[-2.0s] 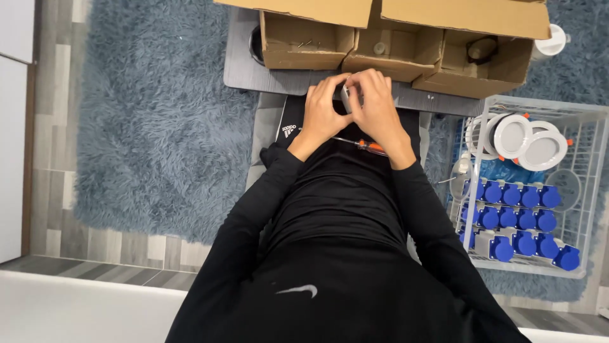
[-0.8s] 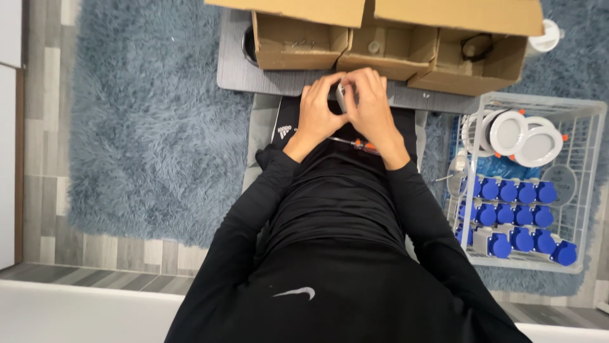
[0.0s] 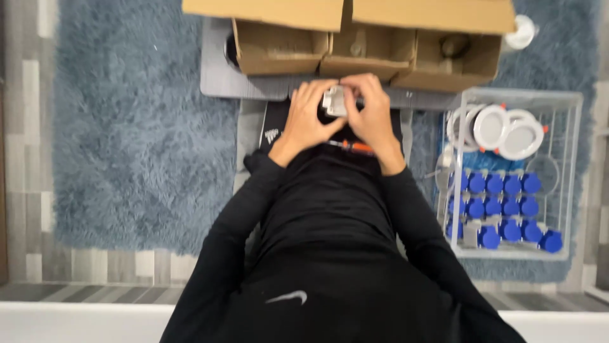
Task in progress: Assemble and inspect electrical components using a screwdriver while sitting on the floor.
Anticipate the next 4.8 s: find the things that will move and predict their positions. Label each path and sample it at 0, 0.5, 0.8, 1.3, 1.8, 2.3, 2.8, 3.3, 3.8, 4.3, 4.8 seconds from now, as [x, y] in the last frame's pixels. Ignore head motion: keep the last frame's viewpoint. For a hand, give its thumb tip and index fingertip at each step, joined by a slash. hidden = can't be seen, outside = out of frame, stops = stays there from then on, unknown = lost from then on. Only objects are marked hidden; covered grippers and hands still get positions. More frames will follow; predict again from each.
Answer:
right hand: [348, 88]/[342, 82] [337, 91]/[332, 89] [337, 93]/[332, 91] [337, 95]/[331, 91] [337, 96]/[332, 94] [347, 95]/[342, 92] [357, 91]/[356, 87] [370, 90]/[370, 87] [357, 95]/[353, 93] [343, 89]/[338, 88] [338, 89]/[334, 88]

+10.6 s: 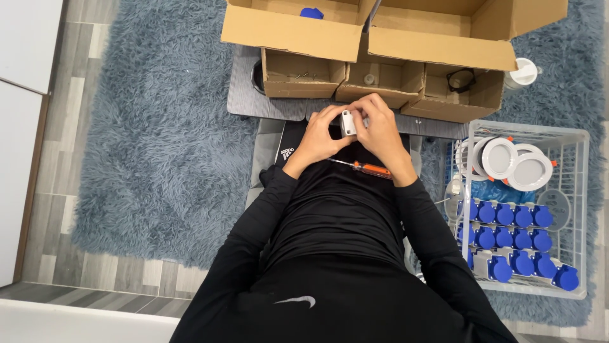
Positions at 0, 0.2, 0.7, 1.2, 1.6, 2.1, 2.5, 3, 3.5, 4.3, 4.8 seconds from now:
white plastic socket housing: [350, 123] [350, 123] [357, 121] [355, 119] [354, 120] [355, 121] [355, 120] [355, 121] [354, 121] [353, 124] [337, 127]
left hand: [355, 140]/[351, 107] [356, 139]/[352, 107] [358, 139]/[353, 108] [357, 135]/[354, 107] [357, 139]/[354, 105] [357, 139]/[354, 105] [356, 139]/[354, 105] [356, 140]/[354, 105] [356, 139]/[354, 105] [354, 142]/[354, 108] [342, 131]/[343, 108]
right hand: [355, 110]/[350, 109] [355, 111]/[350, 109] [378, 114]/[374, 112] [369, 123]/[365, 123] [367, 126]/[364, 124] [365, 126]/[363, 124] [365, 126]/[363, 125] [365, 125]/[363, 124] [365, 126]/[363, 124] [376, 118]/[372, 116] [368, 120]/[364, 119]

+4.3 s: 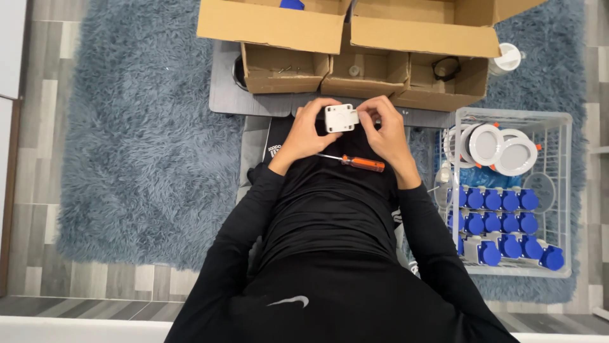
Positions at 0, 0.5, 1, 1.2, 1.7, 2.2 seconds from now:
white plastic socket housing: [340, 118] [323, 123] [339, 130] [341, 128] stops
left hand: [341, 137]/[340, 102] [328, 126]/[328, 103] [339, 147]/[346, 123] [338, 150]/[337, 103] [339, 148]/[336, 100] [338, 149]/[337, 105]
right hand: [362, 111]/[358, 109] [355, 113]/[350, 112] [346, 135]/[344, 110] [343, 142]/[347, 112] [345, 138]/[347, 103] [346, 136]/[347, 101]

